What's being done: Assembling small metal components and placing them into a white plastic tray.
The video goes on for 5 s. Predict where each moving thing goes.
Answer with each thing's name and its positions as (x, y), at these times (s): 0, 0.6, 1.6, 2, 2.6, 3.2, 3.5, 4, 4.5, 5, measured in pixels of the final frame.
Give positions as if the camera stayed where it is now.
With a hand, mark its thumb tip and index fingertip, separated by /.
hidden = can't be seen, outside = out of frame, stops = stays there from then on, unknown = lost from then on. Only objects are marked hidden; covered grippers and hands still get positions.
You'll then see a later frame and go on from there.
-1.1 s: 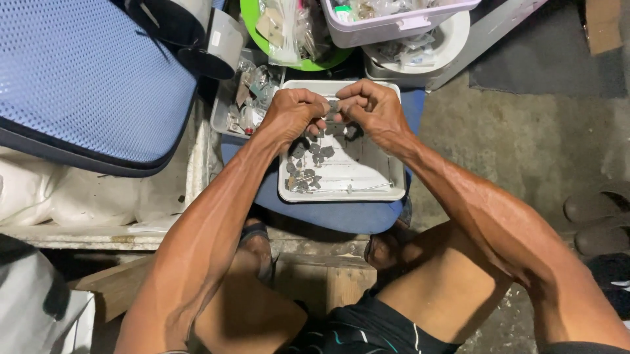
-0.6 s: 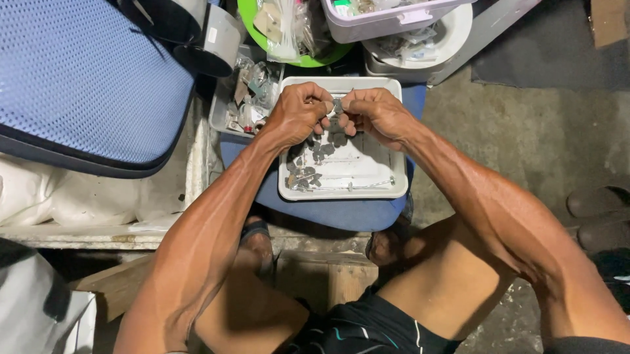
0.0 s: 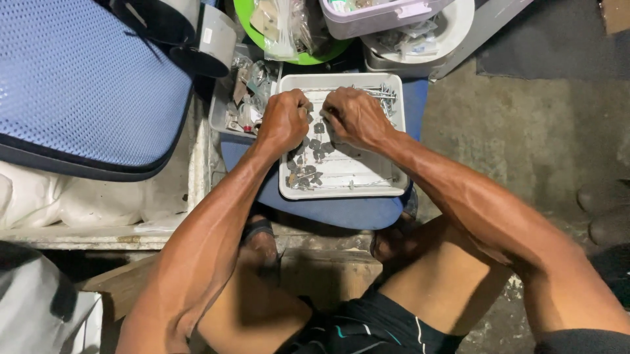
small gray disc: (309, 107) (328, 108) (310, 106) hidden hidden (300, 100) (319, 99) (339, 96) (320, 94) (325, 100)
small dark gray disc: hidden (332, 103) (353, 111) hidden hidden hidden hidden hidden hidden hidden
small dark gray disc: hidden hidden hidden hidden hidden (311, 109) (323, 88) (342, 90) (346, 107) hidden
left hand: (302, 111)/(309, 113) (325, 110)/(329, 111) (298, 128)/(305, 118) (302, 123)/(303, 110) (298, 98)/(303, 96) (291, 93)/(298, 87) (312, 92)/(319, 88) (332, 89)/(339, 83) (316, 95)/(320, 84) (318, 98)/(321, 94)
right hand: (330, 117)/(329, 112) (338, 107)/(335, 104) (362, 114)/(361, 112) (336, 117)/(333, 110) (325, 109)/(322, 110) (312, 111)/(312, 104) (329, 87)/(327, 80) (348, 87)/(343, 86) (350, 101)/(348, 103) (337, 91)/(331, 90)

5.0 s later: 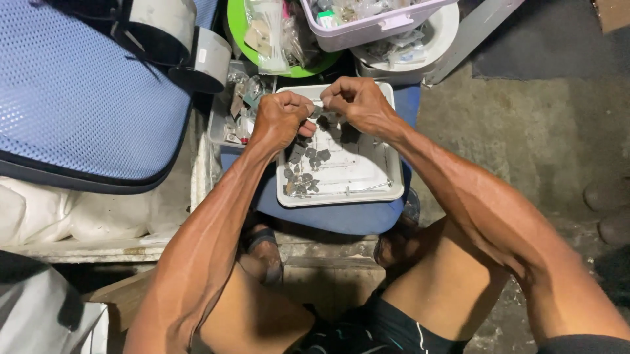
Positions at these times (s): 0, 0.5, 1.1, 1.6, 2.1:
small dark gray disc: (322, 104) (328, 106) (335, 120) hidden hidden
left hand: (309, 109)/(312, 105) (320, 105)/(323, 105) (291, 119)/(298, 118) (278, 107)/(289, 107) (282, 107)/(288, 107)
right hand: (327, 102)/(321, 101) (329, 107)/(328, 105) (341, 115)/(342, 118) (314, 135)/(310, 132) (296, 127)/(295, 126)

